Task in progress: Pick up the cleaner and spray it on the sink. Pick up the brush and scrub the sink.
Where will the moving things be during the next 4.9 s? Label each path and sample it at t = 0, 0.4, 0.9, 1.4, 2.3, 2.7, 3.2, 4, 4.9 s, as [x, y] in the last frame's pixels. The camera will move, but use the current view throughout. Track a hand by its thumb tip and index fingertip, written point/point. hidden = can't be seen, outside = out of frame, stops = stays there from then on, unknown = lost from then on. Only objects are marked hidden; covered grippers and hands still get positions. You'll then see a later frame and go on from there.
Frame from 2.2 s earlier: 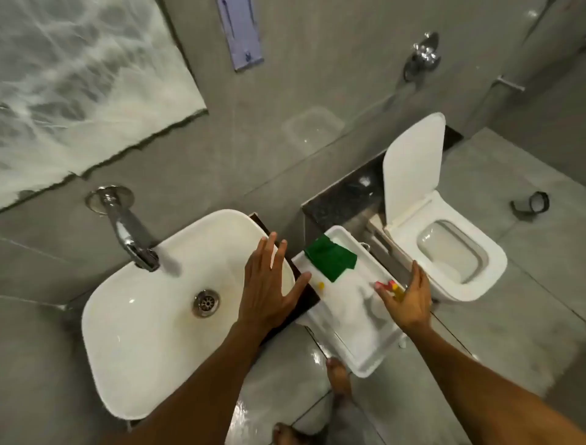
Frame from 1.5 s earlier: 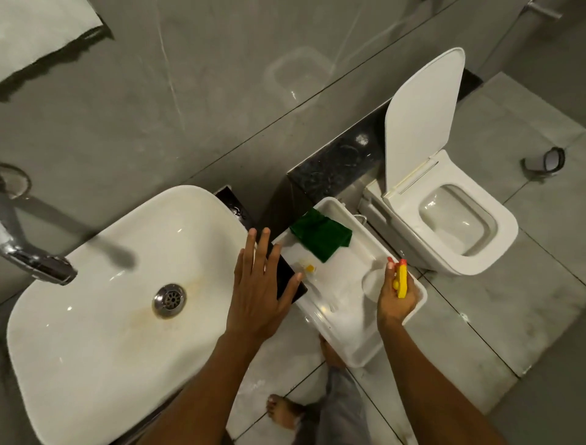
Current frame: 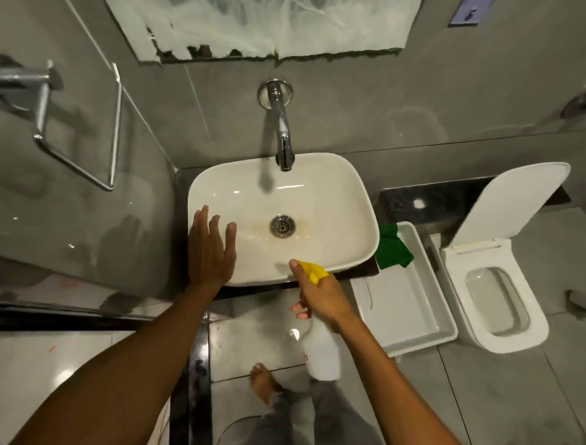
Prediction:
white spray bottle with yellow and red trigger: [320, 330] [319, 327] [348, 326] [324, 344] [336, 336] [317, 345] [332, 321] [433, 296] [431, 303]
left hand: [230, 225]/[218, 221] [226, 224]/[216, 222] [230, 226]/[218, 224] [230, 225]/[217, 225] [229, 225]/[215, 224] [230, 226]/[215, 224] [263, 234]/[249, 223] [400, 240]/[386, 216] [394, 238]/[379, 225]
right hand: [294, 260]/[289, 271] [306, 254]/[297, 263] [355, 255]/[342, 267] [312, 270]/[304, 282] [339, 264]/[328, 271] [310, 274]/[302, 282] [330, 260]/[323, 261] [434, 272]/[430, 271] [429, 287]/[437, 287]

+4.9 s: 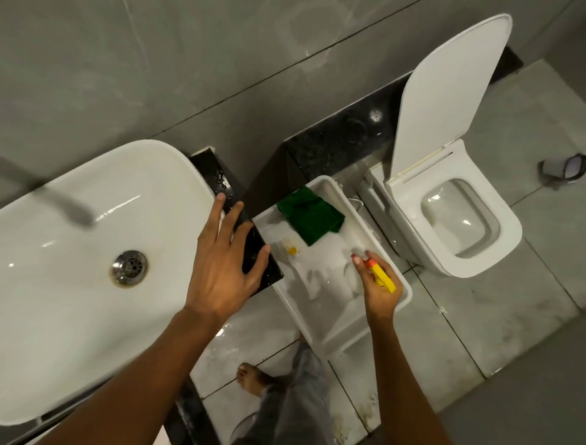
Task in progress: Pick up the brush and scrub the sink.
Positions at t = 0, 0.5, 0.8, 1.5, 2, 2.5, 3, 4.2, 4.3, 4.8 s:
white scrub brush with yellow tip: [295, 261] [295, 261] [293, 262] [290, 202] [132, 256] [76, 326] [62, 324] [90, 276] [152, 235] [35, 359]
left hand: [265, 242]/[247, 224] [266, 240]/[247, 222] [265, 240]/[247, 222] [231, 259]/[205, 222] outside outside outside outside stops
right hand: [357, 262]/[370, 255] [302, 278]/[312, 273] [295, 279]/[301, 279] [305, 228]/[291, 233] [155, 272]/[179, 269] [101, 340]/[127, 328] [84, 340]/[114, 326] [107, 300]/[129, 287] [163, 258]/[185, 252] [56, 370]/[86, 353]

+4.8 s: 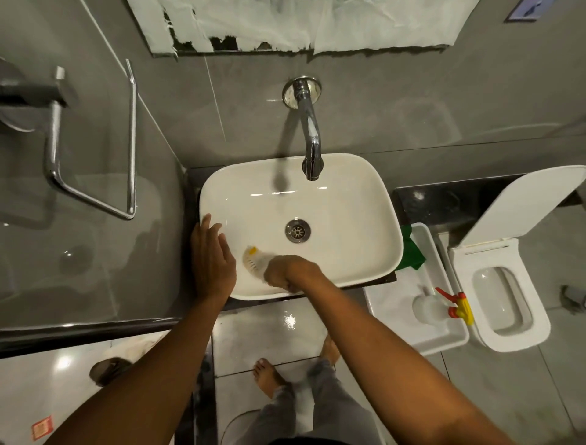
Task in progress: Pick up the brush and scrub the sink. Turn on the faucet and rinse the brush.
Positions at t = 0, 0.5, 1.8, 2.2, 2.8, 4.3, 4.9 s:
white scrub brush with yellow tip: [259, 262] [358, 251] [313, 220] [316, 220] [311, 218] [313, 231] [320, 219]
left hand: [221, 238]/[220, 228] [219, 242]/[220, 230] [332, 158]/[304, 181] [325, 167]/[307, 174] [327, 169]/[313, 171] [330, 165]/[302, 174] [328, 161]/[299, 168]
right hand: [271, 275]/[274, 275] [370, 265]/[378, 262] [322, 243]/[320, 254] [325, 242]/[317, 253] [326, 233]/[314, 249] [321, 245]/[311, 262] [329, 237]/[322, 249]

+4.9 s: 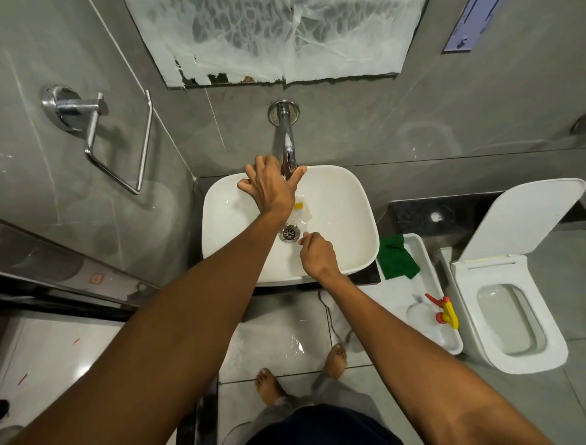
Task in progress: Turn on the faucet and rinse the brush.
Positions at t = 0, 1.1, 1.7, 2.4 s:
white scrub brush with yellow tip: [301, 217] [387, 210] [396, 269] [379, 277]
left hand: [302, 166]/[280, 172] [338, 216]/[329, 224] [393, 244]/[381, 217] [386, 242]/[379, 217]
right hand: [308, 232]/[305, 245] [387, 231]/[383, 233] [402, 281]/[400, 286] [383, 288]/[382, 289]

